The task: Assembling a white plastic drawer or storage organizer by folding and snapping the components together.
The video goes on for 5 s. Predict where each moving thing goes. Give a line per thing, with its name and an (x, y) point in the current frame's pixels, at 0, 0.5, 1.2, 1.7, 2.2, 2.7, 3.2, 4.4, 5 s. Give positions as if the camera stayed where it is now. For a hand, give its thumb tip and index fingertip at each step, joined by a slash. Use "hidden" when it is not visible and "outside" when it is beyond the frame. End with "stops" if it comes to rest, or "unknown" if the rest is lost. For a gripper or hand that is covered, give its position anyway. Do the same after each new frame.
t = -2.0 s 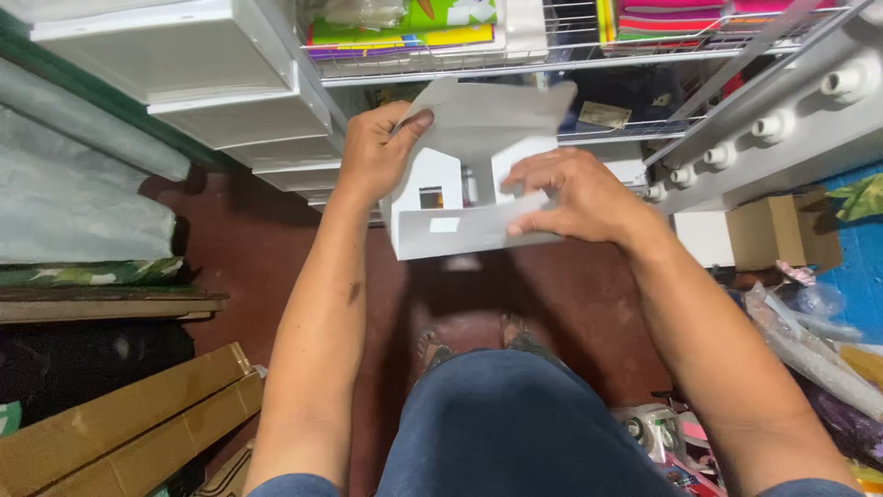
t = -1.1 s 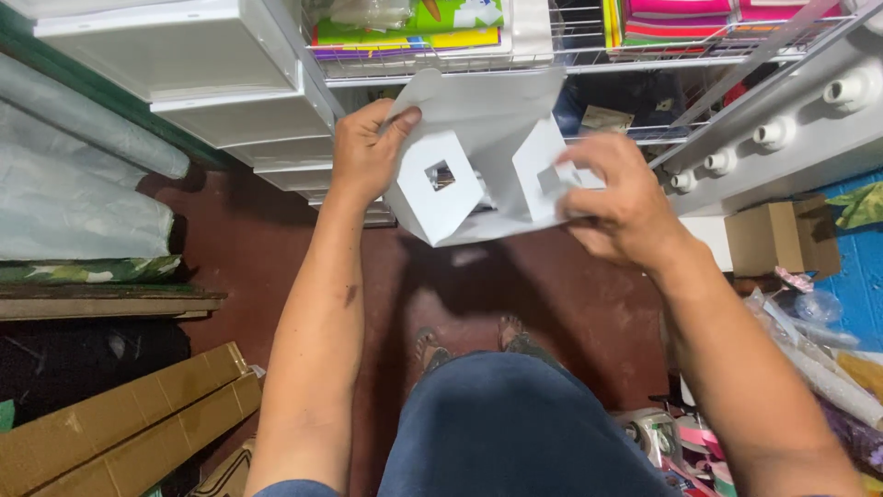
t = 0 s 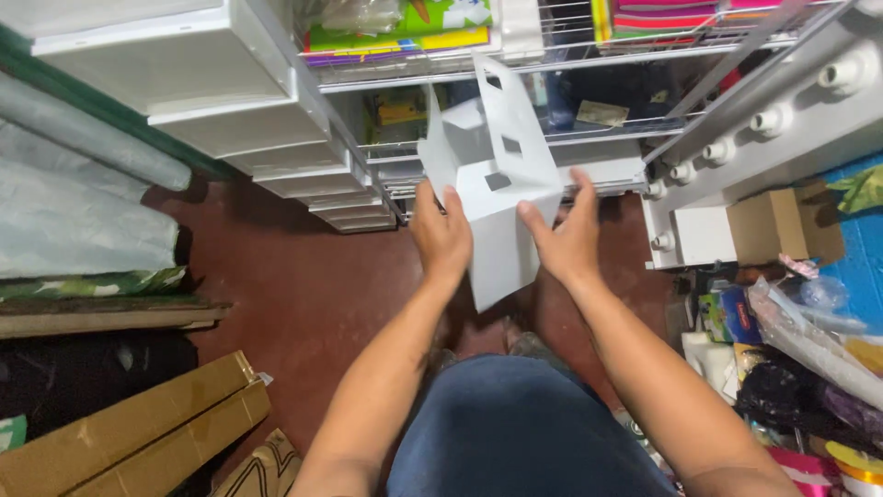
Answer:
white foldable plastic box: (494, 186) (511, 184) (508, 172) (501, 183) (519, 205) (438, 284) (486, 253) (500, 270) (500, 275)
left hand: (449, 188)/(444, 181) (546, 283)/(526, 258) (469, 197)/(445, 117) (434, 180)/(436, 174) (486, 217)/(468, 205) (487, 219)/(467, 219) (456, 238)/(443, 238) (488, 245)/(484, 252) (491, 285)/(488, 274)
right hand: (521, 206)/(574, 166) (577, 179)/(575, 176) (601, 127)/(591, 113) (593, 118)/(581, 107) (580, 160)/(598, 105) (539, 257)/(529, 226) (524, 257)/(519, 254) (501, 275)/(501, 262) (510, 255)/(518, 221)

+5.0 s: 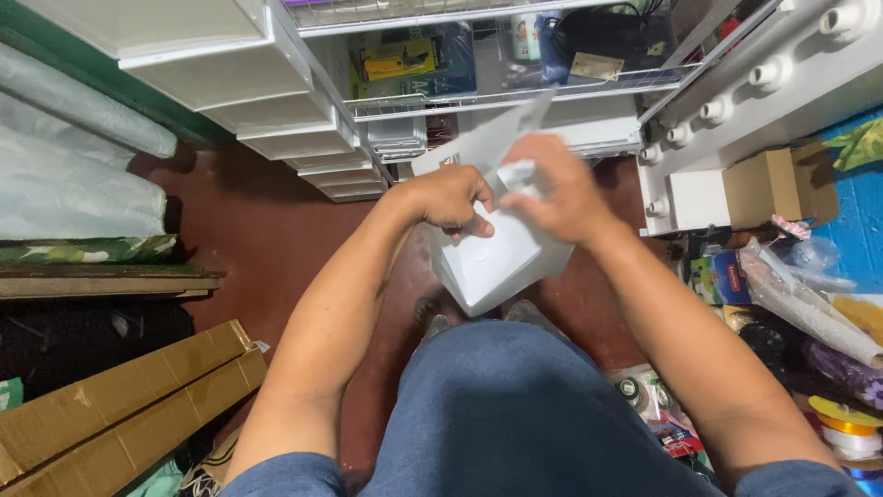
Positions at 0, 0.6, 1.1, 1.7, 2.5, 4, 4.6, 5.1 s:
white foldable plastic box: (494, 224) (479, 234) (468, 226) (473, 208) (488, 184) (463, 220) (472, 212) (465, 205)
left hand: (485, 236)/(482, 226) (471, 260)/(461, 244) (439, 253)/(439, 238) (441, 228)/(434, 209) (513, 191)/(501, 190) (468, 179)/(476, 173) (482, 179)/(491, 177) (481, 178)/(480, 167)
right hand: (503, 201)/(511, 165) (510, 233)/(479, 204) (499, 213)/(481, 215) (529, 193)/(522, 168) (514, 169)/(495, 144) (514, 182)/(527, 186) (498, 174)/(512, 175) (492, 170)/(504, 168)

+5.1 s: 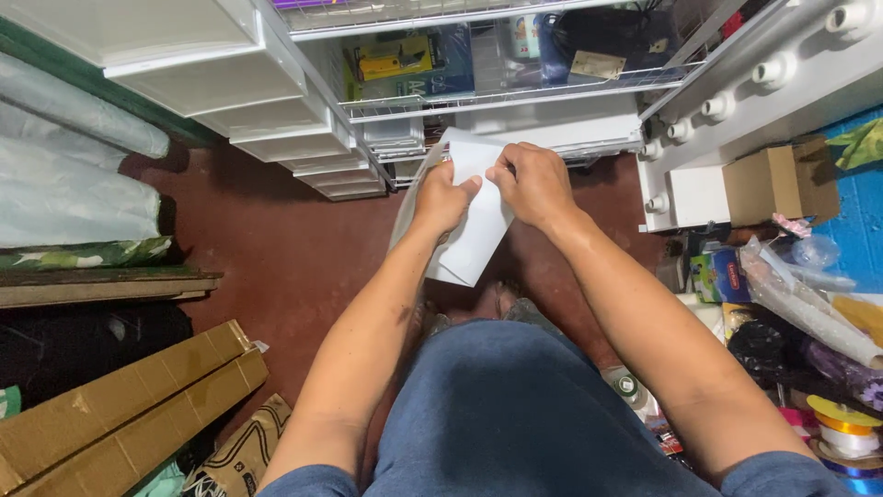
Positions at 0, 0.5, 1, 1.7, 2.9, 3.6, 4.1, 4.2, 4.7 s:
white foldable plastic box: (462, 207) (457, 186) (429, 185) (397, 107) hidden outside outside outside outside
left hand: (478, 180)/(477, 168) (483, 163)/(475, 144) (467, 163)/(447, 134) (511, 107)/(510, 100) unknown
right hand: (490, 172)/(501, 170) (505, 168)/(506, 136) (490, 156)/(495, 150) (545, 76)/(531, 39) unknown

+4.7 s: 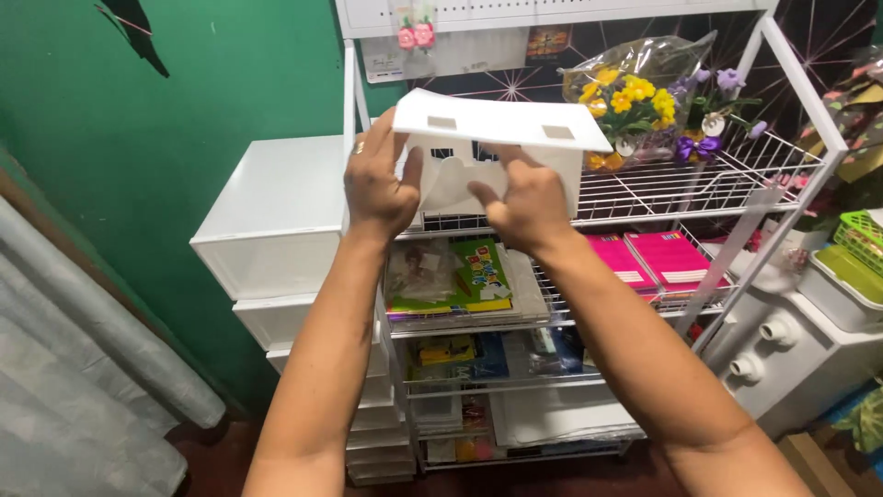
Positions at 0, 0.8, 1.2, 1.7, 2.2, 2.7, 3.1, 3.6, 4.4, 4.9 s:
white foldable plastic box: (494, 155) (522, 138) (526, 142) (534, 141) (526, 142) (546, 154) (559, 160) (555, 166) (547, 165) (547, 166)
left hand: (412, 148)/(412, 114) (476, 116)/(484, 116) (488, 131)/(488, 127) (483, 159)/(497, 141) (487, 180)/(444, 126) (474, 163)/(462, 124) (511, 157)/(509, 144) (501, 175)/(506, 115) (504, 216)/(490, 189) (505, 207)/(496, 186)
right hand: (473, 186)/(484, 146) (491, 180)/(479, 165) (496, 176)/(484, 161) (499, 155)/(504, 151) (500, 163)/(510, 150) (527, 169)/(534, 164) (529, 164)/(532, 144) (509, 233)/(509, 213) (520, 189)/(522, 192) (516, 173)/(511, 155)

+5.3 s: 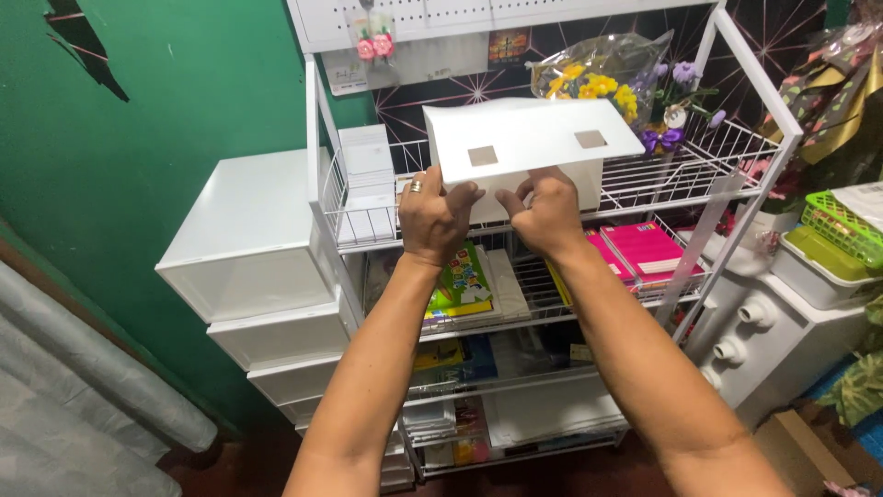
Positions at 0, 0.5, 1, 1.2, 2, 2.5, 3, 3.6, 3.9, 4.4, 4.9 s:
white foldable plastic box: (521, 155) (514, 152) (515, 155) (516, 155) (516, 155) (519, 158) (523, 156) (521, 151) (521, 128) (527, 119) (520, 125)
left hand: (479, 188)/(471, 194) (471, 183)/(471, 180) (475, 187)/(451, 181) (468, 190)/(446, 180) (461, 186)/(436, 167) (462, 199)/(442, 164) (474, 193)/(445, 157) (468, 171)/(439, 116) (451, 150)/(430, 92) (457, 136)/(437, 72) (456, 115)/(459, 84)
right hand: (500, 195)/(523, 197) (507, 167)/(498, 171) (508, 186)/(498, 186) (510, 185)/(502, 191) (505, 197)/(489, 195) (489, 196)/(495, 191) (492, 201)/(497, 188) (503, 198)/(532, 118) (513, 163)/(521, 111) (528, 116)/(526, 108) (530, 108)/(532, 101)

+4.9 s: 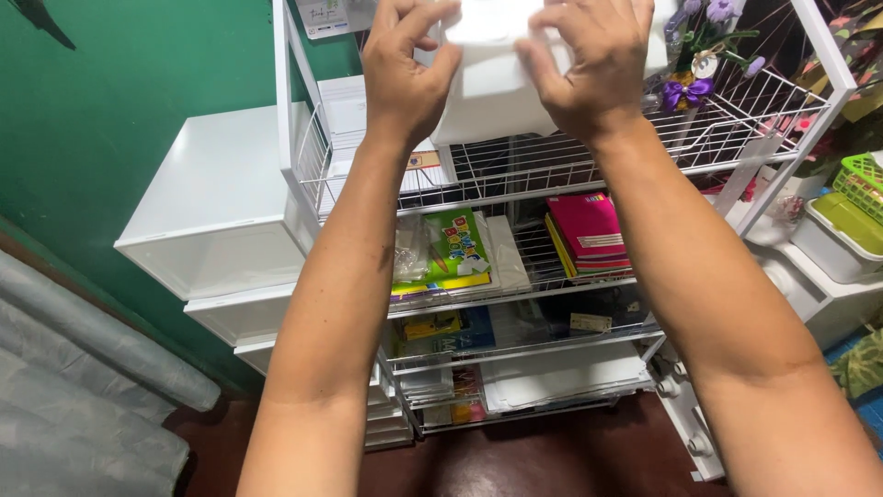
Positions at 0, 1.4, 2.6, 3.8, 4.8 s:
white foldable plastic box: (531, 62) (491, 96) (496, 102) stops
left hand: (453, 49)/(457, 8) (542, 121)/outside (540, 133)/(563, 59) (556, 123)/(568, 74) (560, 131)/(558, 81)
right hand: (544, 39)/(547, 29) (596, 125)/(602, 90) (602, 136)/(616, 98) (579, 117)/(600, 104) (586, 115)/(628, 69)

